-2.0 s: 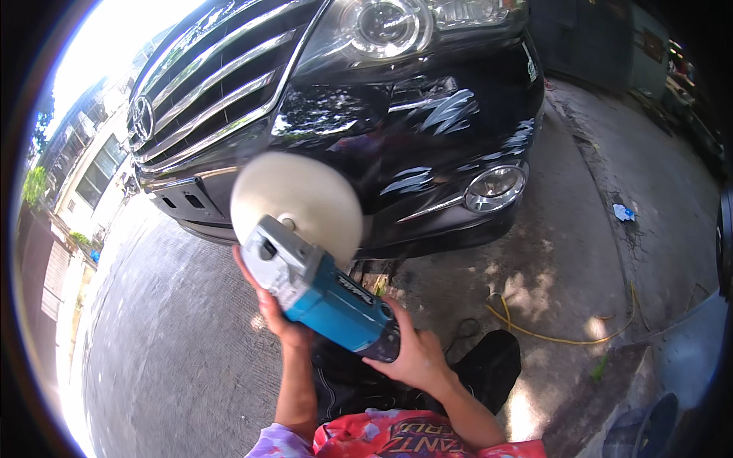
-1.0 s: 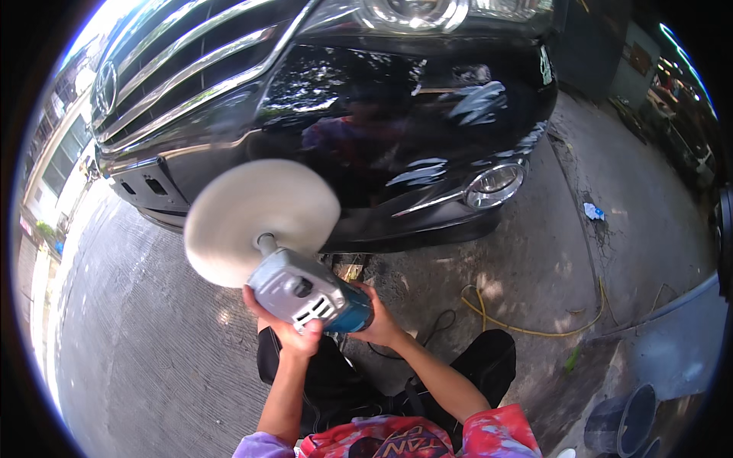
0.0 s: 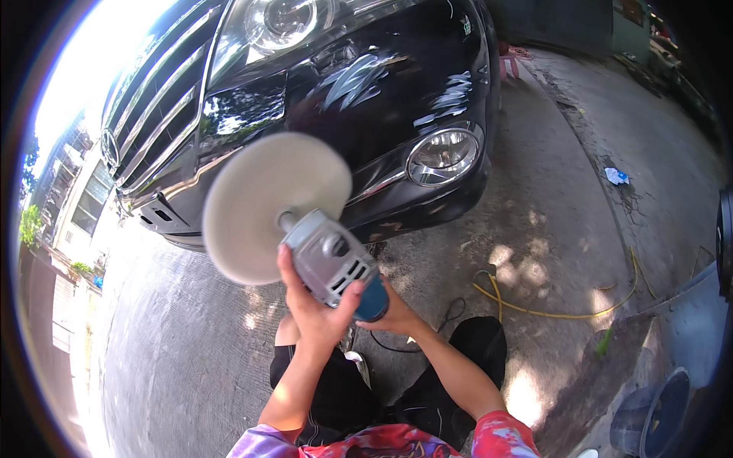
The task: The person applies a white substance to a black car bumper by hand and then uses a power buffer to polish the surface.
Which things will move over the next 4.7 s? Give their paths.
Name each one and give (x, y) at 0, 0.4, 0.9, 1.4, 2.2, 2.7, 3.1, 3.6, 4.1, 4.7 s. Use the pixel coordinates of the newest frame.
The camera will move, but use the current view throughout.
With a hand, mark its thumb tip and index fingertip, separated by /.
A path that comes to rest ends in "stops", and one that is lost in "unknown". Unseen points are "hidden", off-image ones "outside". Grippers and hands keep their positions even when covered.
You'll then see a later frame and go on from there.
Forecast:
blue and silver power buffer with white pad: (314, 244) (326, 219) (376, 201) (292, 245) (361, 190) (430, 176) (299, 232) (448, 169) (326, 225) (252, 239)
left hand: (359, 285)/(275, 241) (384, 267)/(305, 211) (420, 259)/(361, 189) (342, 283)/(246, 242) (405, 223)/(306, 148) (458, 213)/(384, 127) (332, 261)/(236, 211) (479, 207)/(413, 115) (332, 272)/(257, 216) (245, 271)/(182, 227)
right hand: (359, 324)/(365, 271) (358, 308)/(363, 256) (372, 305)/(375, 261) (357, 320)/(362, 265) (396, 312)/(417, 258) (416, 317)/(436, 269) (363, 325)/(377, 267) (424, 304)/(444, 265) (367, 318)/(389, 266) (325, 318)/(338, 259)

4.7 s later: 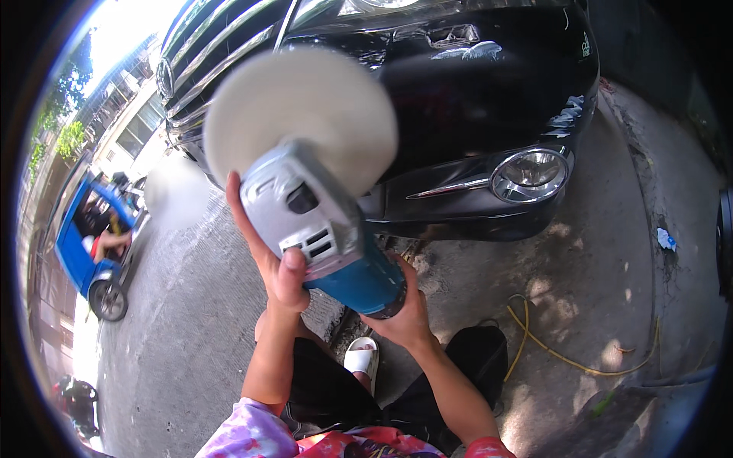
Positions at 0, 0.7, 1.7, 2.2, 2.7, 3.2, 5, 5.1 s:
blue and silver power buffer with white pad: (307, 208) (340, 251) (361, 241) (423, 221) (342, 247) (499, 207) (491, 189) (468, 189)
left hand: (296, 252)/(228, 176) (314, 285)/(291, 253) (395, 293)/(312, 232) (447, 294)/(413, 220) (387, 299)/(296, 245) (542, 294)/(490, 160) (529, 256)/(464, 125) (507, 259)/(430, 129)
right hand: (361, 308)/(394, 251) (402, 324)/(424, 278) (403, 321)/(424, 272) (390, 300)/(404, 253) (382, 315)/(398, 266) (449, 325)/(479, 282) (454, 320)/(486, 281) (442, 321)/(477, 279)

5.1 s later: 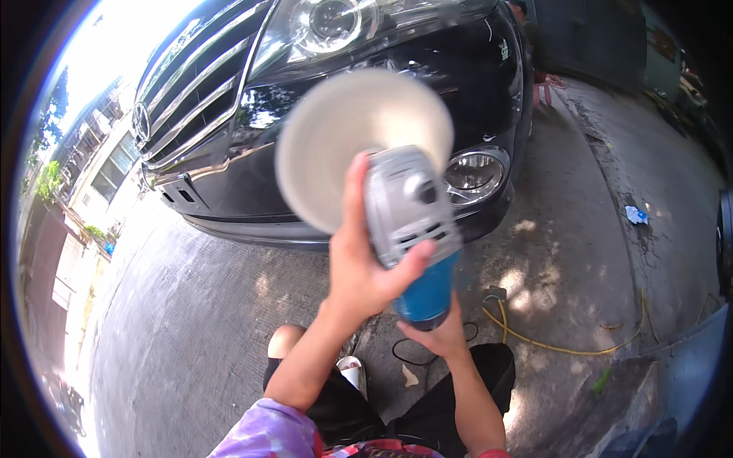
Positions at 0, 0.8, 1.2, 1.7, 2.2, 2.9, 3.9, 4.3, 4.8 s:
blue and silver power buffer with white pad: (401, 198) (283, 206) (264, 251) (461, 191) (370, 214) (270, 247) (270, 227) (428, 203) (432, 189)
left hand: (429, 244)/(354, 154) (260, 239)/(214, 180) (234, 273)/(209, 231) (487, 233)/(428, 146) (375, 259)/(309, 185) (231, 256)/(216, 227) (213, 226)/(211, 212) (421, 210)/(357, 158) (424, 194)/(358, 148)
right hand: (406, 321)/(432, 279) (348, 321)/(375, 264) (350, 329)/(363, 274) (441, 320)/(465, 285) (387, 327)/(414, 282) (359, 333)/(373, 270) (375, 325)/(390, 250) (454, 350)/(491, 286) (474, 347)/(510, 277)

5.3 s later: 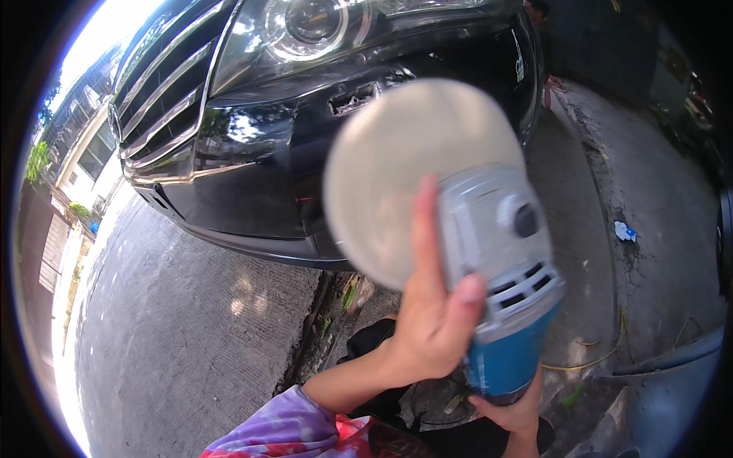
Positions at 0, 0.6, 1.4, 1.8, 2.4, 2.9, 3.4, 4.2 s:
blue and silver power buffer with white pad: (479, 232) (343, 290) (436, 242) (305, 239) (227, 253) (268, 278) (432, 200) (426, 208)
left hand: (473, 280)/(403, 179) (310, 330)/(266, 267) (423, 298)/(363, 211) (255, 306)/(210, 212) (159, 267)/(148, 198) (218, 313)/(200, 272) (478, 270)/(424, 173) (477, 279)/(481, 199)
right hand: (469, 401)/(519, 339) (427, 397)/(458, 327) (432, 370)/(475, 318) (374, 383)/(406, 312) (321, 396)/(352, 315) (369, 356)/(379, 291) (399, 323)/(430, 264) (340, 321)/(355, 260)

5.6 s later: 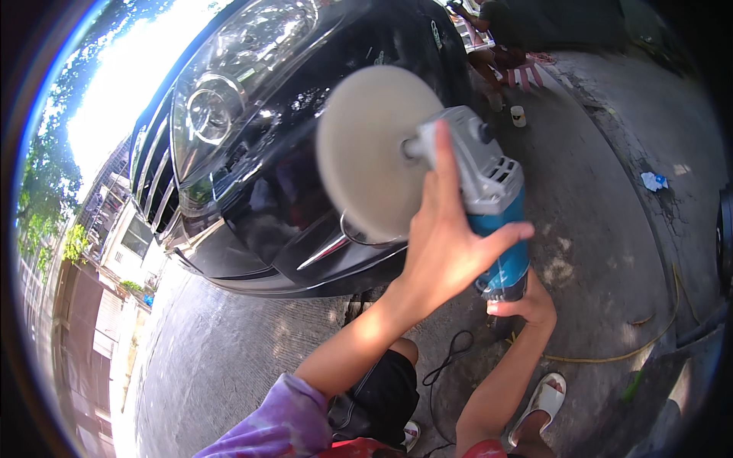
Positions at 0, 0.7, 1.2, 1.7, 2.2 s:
blue and silver power buffer with white pad: (460, 169) (366, 229) (470, 155) (300, 276) (367, 183)
left hand: (517, 228)/(420, 124) (454, 282)/(314, 225) (519, 206)/(444, 113) (323, 330)/(235, 290) (411, 275)/(273, 182)
right hand: (493, 313)/(488, 260) (454, 335)/(458, 267) (500, 302)/(505, 258) (436, 352)/(433, 277) (448, 340)/(470, 267)

